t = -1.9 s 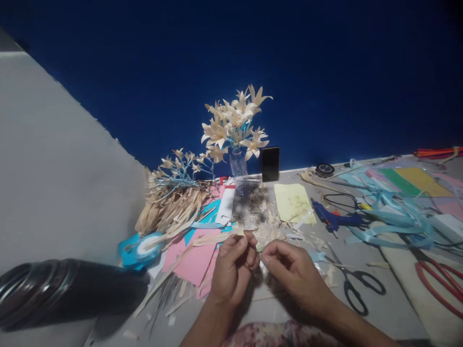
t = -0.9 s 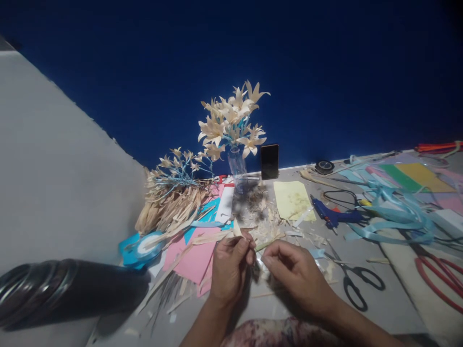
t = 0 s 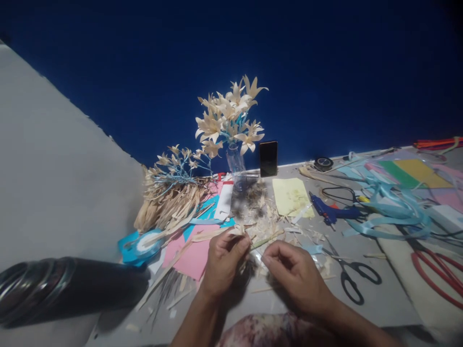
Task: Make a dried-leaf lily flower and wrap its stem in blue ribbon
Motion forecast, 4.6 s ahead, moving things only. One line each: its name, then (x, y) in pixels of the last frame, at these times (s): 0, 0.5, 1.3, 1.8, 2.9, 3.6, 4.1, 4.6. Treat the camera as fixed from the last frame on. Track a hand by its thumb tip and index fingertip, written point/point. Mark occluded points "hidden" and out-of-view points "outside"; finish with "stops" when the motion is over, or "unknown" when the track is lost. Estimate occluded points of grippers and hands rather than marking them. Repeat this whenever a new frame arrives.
left hand: (251, 239)/(248, 249) (256, 240)/(256, 239) (241, 239)/(249, 238) (242, 239)/(249, 238) (242, 237)/(249, 236) (251, 238)/(259, 242) (255, 237)/(261, 235) (254, 234)/(256, 233)

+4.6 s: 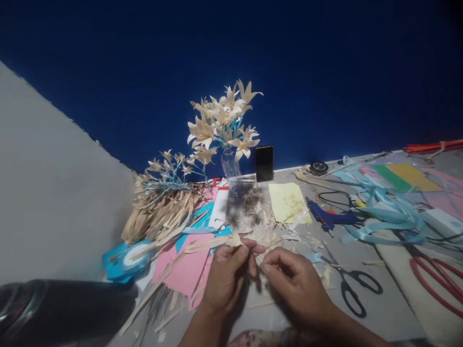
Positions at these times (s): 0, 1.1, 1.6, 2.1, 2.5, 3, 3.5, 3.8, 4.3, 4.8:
dried-leaf lily flower on a stem: (237, 242) (256, 230) (251, 227) (250, 224) (252, 232) (246, 225) (249, 229) stops
right hand: (263, 265)/(265, 278) (268, 242)/(272, 246) (262, 241)/(265, 242) (262, 237)/(259, 245) (265, 244)/(264, 250) (263, 249)/(261, 256) stops

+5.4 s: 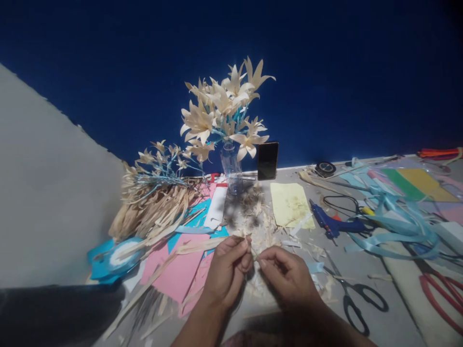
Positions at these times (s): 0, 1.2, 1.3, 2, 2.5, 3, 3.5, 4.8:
dried-leaf lily flower on a stem: (246, 237) (247, 236) (247, 236) (247, 236) (248, 238) (247, 240) (247, 239) (255, 245)
left hand: (252, 242)/(247, 247) (251, 244)/(247, 245) (250, 243)/(246, 243) (253, 243)/(246, 246) (255, 245)/(249, 248) (251, 246)/(246, 250) (249, 244)/(247, 250) (258, 253)/(255, 255)
right hand: (260, 261)/(258, 270) (261, 263)/(258, 271) (261, 263)/(258, 271) (262, 263)/(259, 271) (259, 264)/(255, 273) (259, 265)/(256, 274) (259, 267)/(255, 275) (266, 266)/(265, 279)

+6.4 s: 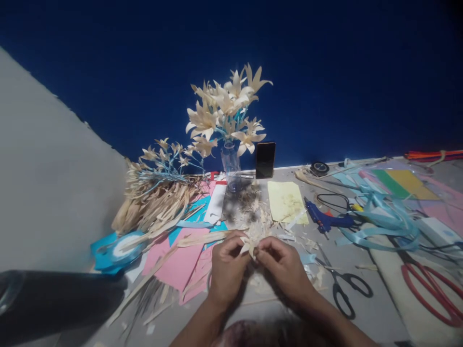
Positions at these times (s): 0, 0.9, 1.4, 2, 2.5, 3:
dried-leaf lily flower on a stem: (253, 240) (242, 272) (269, 266) (255, 252) (250, 245) (249, 240)
right hand: (256, 251)/(257, 258) (251, 290)/(255, 303) (285, 293)/(285, 312) (260, 262)/(265, 272) (259, 247)/(259, 255) (255, 256)/(253, 264)

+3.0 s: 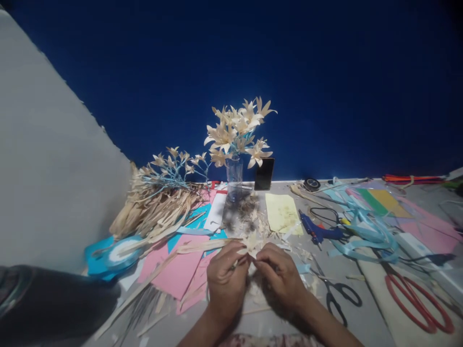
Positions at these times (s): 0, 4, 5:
dried-leaf lily flower on a stem: (252, 246) (322, 175) (272, 259)
left hand: (247, 254)/(251, 266) (276, 239)/(276, 247) (269, 271)/(268, 277)
right hand: (258, 261)/(255, 269) (316, 220)/(315, 227) (277, 275)/(271, 283)

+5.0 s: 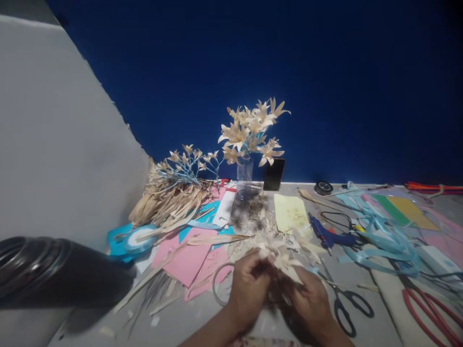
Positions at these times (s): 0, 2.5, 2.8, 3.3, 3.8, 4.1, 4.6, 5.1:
thin dried-leaf strip: hidden hidden hidden (311, 297) (311, 297) (311, 297) (297, 298) (295, 293)
right hand: (283, 273)/(277, 280) (326, 239)/(330, 256) (285, 290)/(289, 312) (284, 341)/(280, 346) outside (300, 325)/outside (293, 300)/(291, 308) (286, 262)/(280, 274)

